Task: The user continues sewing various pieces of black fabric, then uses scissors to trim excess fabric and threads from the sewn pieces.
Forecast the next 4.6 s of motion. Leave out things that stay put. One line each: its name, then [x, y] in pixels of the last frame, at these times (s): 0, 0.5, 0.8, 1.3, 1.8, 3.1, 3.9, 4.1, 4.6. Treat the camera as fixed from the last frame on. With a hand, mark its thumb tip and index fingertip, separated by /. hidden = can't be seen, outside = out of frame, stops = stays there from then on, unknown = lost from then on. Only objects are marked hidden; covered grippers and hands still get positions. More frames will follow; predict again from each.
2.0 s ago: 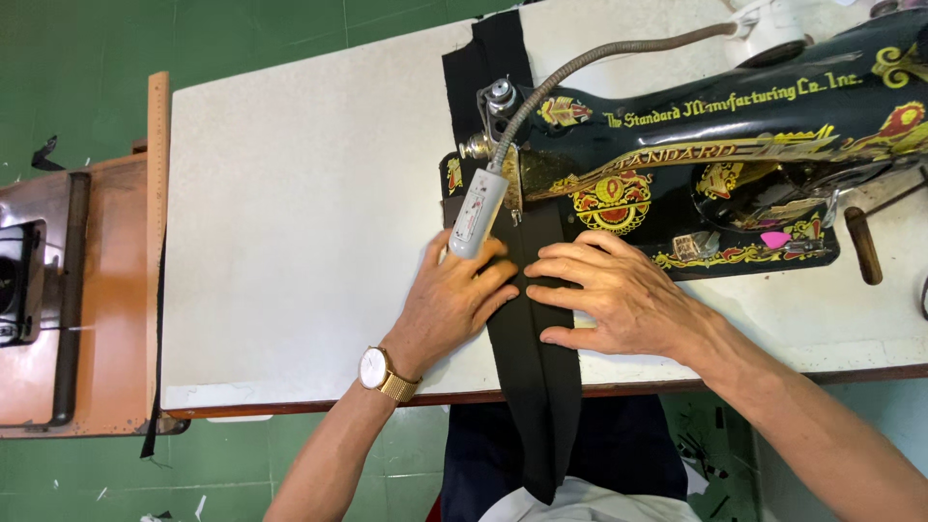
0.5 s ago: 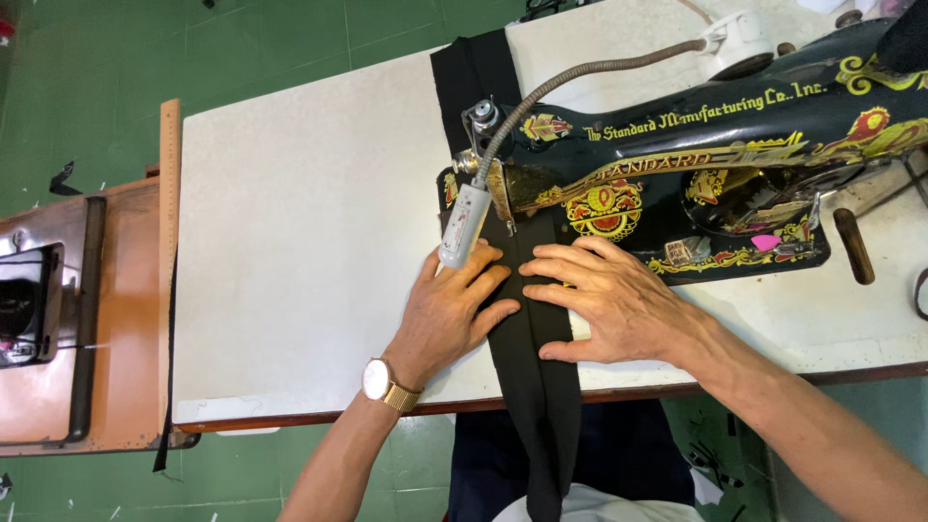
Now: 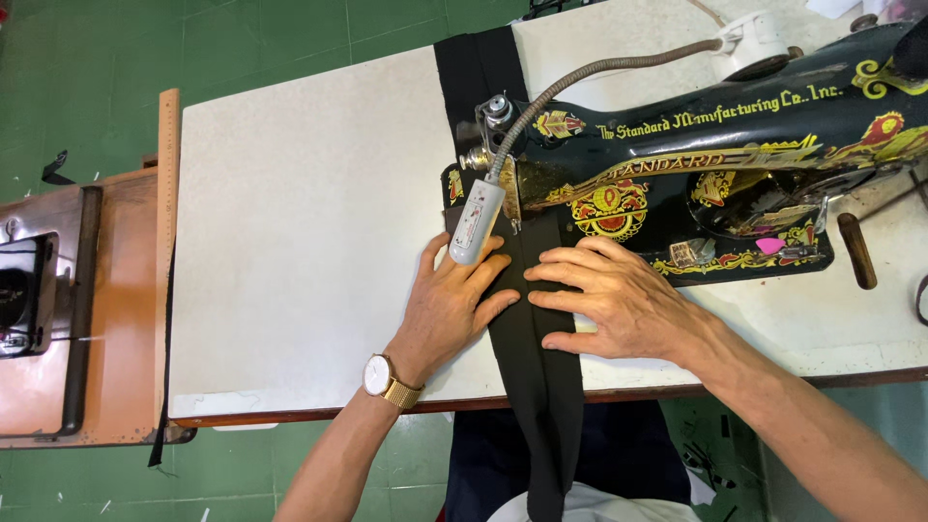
black fabric strip with white lining: [528, 273] [529, 265] [528, 261] [528, 258] [525, 257] [523, 248] [522, 238] stops
left hand: [521, 295]/[508, 262] [526, 309]/[513, 276] [526, 301]/[514, 268] [529, 314]/[514, 278] [526, 303]/[510, 266] [513, 271]/[502, 232] [509, 252]/[499, 216] [509, 250]/[498, 210] [509, 244]/[490, 200]
right hand: [537, 346]/[537, 303] [537, 350]/[545, 299] [538, 345]/[545, 294] [540, 339]/[545, 299] [543, 336]/[542, 306] [545, 318]/[539, 281] [547, 302]/[538, 264] [547, 298]/[539, 261] [549, 293]/[539, 256]

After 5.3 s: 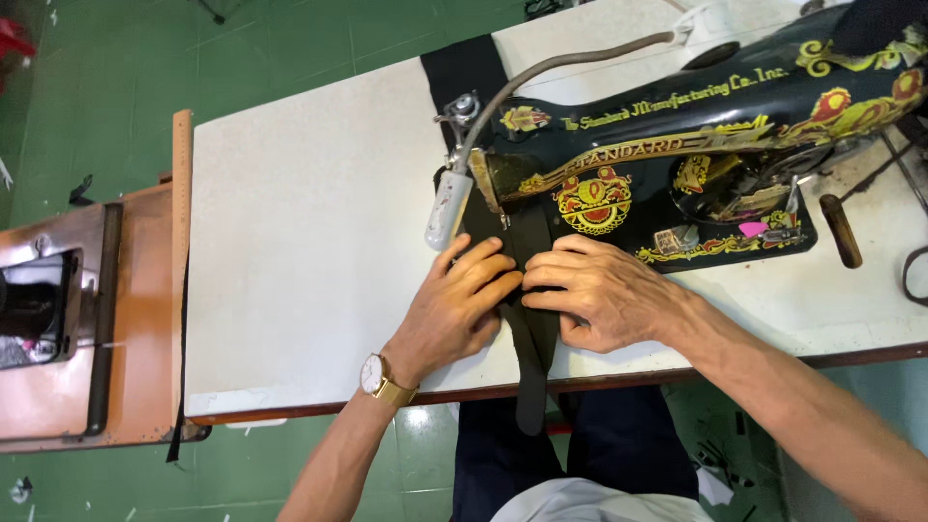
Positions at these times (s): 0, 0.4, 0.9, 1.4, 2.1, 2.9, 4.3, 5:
left hand: [492, 309]/[520, 278] [496, 304]/[508, 295] [498, 301]/[506, 293] [496, 301]/[506, 293] [496, 303]/[509, 293] [498, 303]/[504, 289] [483, 273]/[499, 256] [477, 259]/[498, 241]
right hand: [561, 310]/[531, 302] [560, 310]/[542, 308] [560, 315]/[540, 306] [559, 316]/[538, 306] [559, 318]/[533, 305] [556, 313]/[533, 300] [553, 297]/[529, 269] [548, 295]/[526, 258]

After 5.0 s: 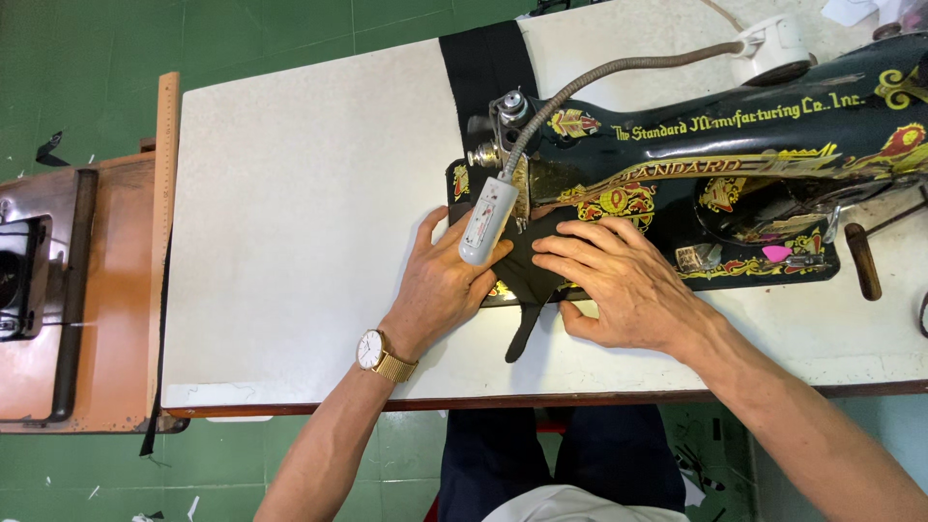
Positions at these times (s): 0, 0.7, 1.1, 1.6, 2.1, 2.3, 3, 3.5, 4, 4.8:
left hand: [490, 263]/[514, 245] [516, 306]/[526, 293] [518, 302]/[528, 293] [522, 310]/[521, 306] [525, 344]/[538, 313] [527, 345]/[537, 313] [519, 336]/[529, 309] [521, 335]/[528, 307] [519, 330]/[528, 306] [518, 328]/[538, 294]
right hand: [563, 306]/[543, 265] [570, 307]/[546, 274] [563, 319]/[546, 300] [560, 317]/[554, 303] [561, 318]/[556, 305] [561, 319]/[555, 305] [562, 317]/[555, 302] [560, 314]/[555, 298] [562, 313]/[552, 295] [563, 308]/[555, 282]

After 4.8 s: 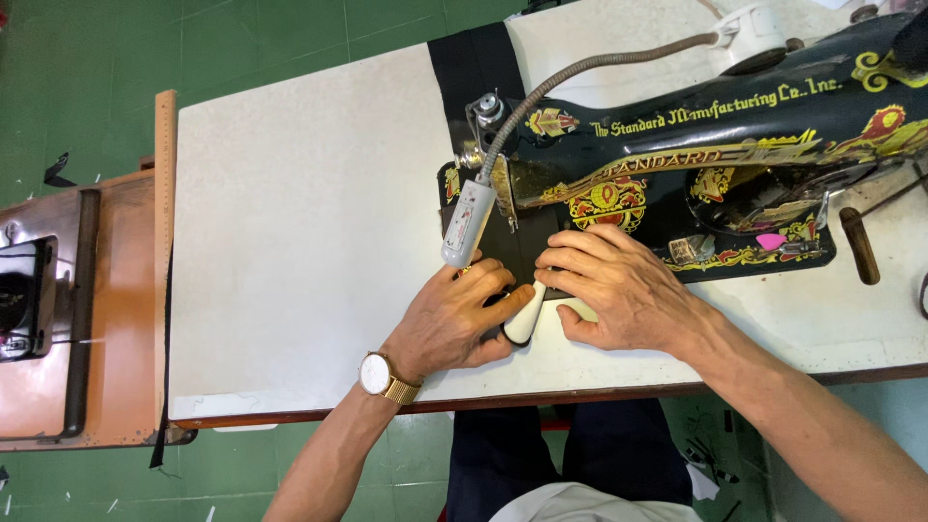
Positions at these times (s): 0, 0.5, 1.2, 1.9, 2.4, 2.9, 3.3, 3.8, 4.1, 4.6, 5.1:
black fabric strip with white lining: [515, 232] [514, 232] [513, 232] [512, 231] [511, 227] [507, 224] [510, 225] [508, 224] [509, 222] [504, 226] [483, 143]
left hand: [512, 327]/[530, 292] [506, 322]/[529, 285] [513, 318]/[530, 272] [517, 318]/[533, 262] [519, 317]/[531, 255] [519, 309]/[521, 250] [516, 302]/[519, 244] [513, 299]/[520, 246] [514, 299]/[519, 245] [509, 297]/[513, 243] [517, 307]/[518, 245]
right hand: [556, 306]/[547, 280] [556, 305]/[542, 273] [555, 302]/[542, 274] [557, 299]/[539, 267] [574, 295]/[560, 273] [822, 213]/[785, 246] [812, 223]/[781, 237] [842, 232]/[828, 246] [866, 221]/[836, 233] [780, 261]/[765, 296] [557, 139]/[554, 180]

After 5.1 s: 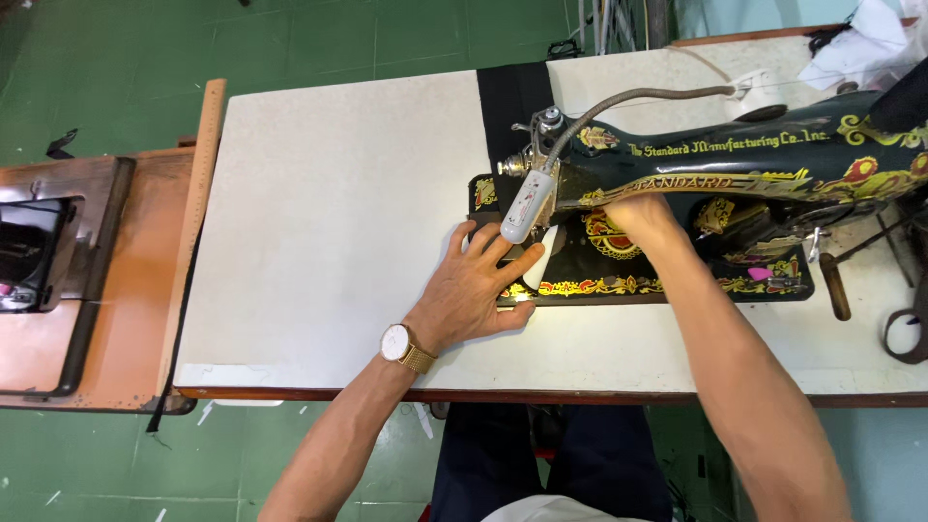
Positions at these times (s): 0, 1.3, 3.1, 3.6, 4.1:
black fabric strip with white lining: [522, 160] [550, 103] [497, 314] [479, 335] [465, 314]
long black fabric strip: hidden hidden [408, 228] [410, 231] [404, 209]
left hand: [533, 308]/[541, 252] [524, 146]/[508, 126] [447, 389]/[449, 349] [411, 403]/[409, 348] [398, 389]/[403, 328]
right hand: [591, 161]/[583, 197] [563, 157]/[590, 113] unknown

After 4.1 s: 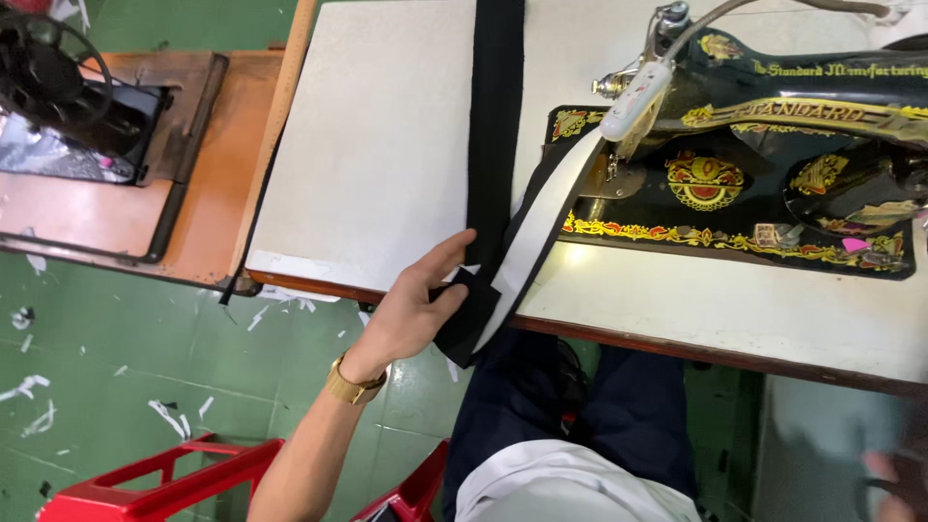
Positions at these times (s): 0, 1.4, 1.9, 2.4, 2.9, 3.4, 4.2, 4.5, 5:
black fabric strip with white lining: [539, 225] [494, 149] [517, 51] stops
long black fabric strip: [496, 109] outside [486, 98] [534, 195] [589, 280] [579, 310] [589, 334] [582, 335] [591, 312]
large metal scissors: hidden [708, 390] hidden hidden hidden outside stops
left hand: [459, 291]/[471, 235] [449, 60]/[465, 5] [399, 207]/[408, 191] [561, 406]/[576, 397] [618, 412]/[631, 385] [512, 201]/[529, 203] [553, 311]/[561, 304] [595, 265]/[599, 216] [605, 245]/[610, 191]
right hand: [857, 474]/[829, 453] [732, 456]/[702, 387] unknown

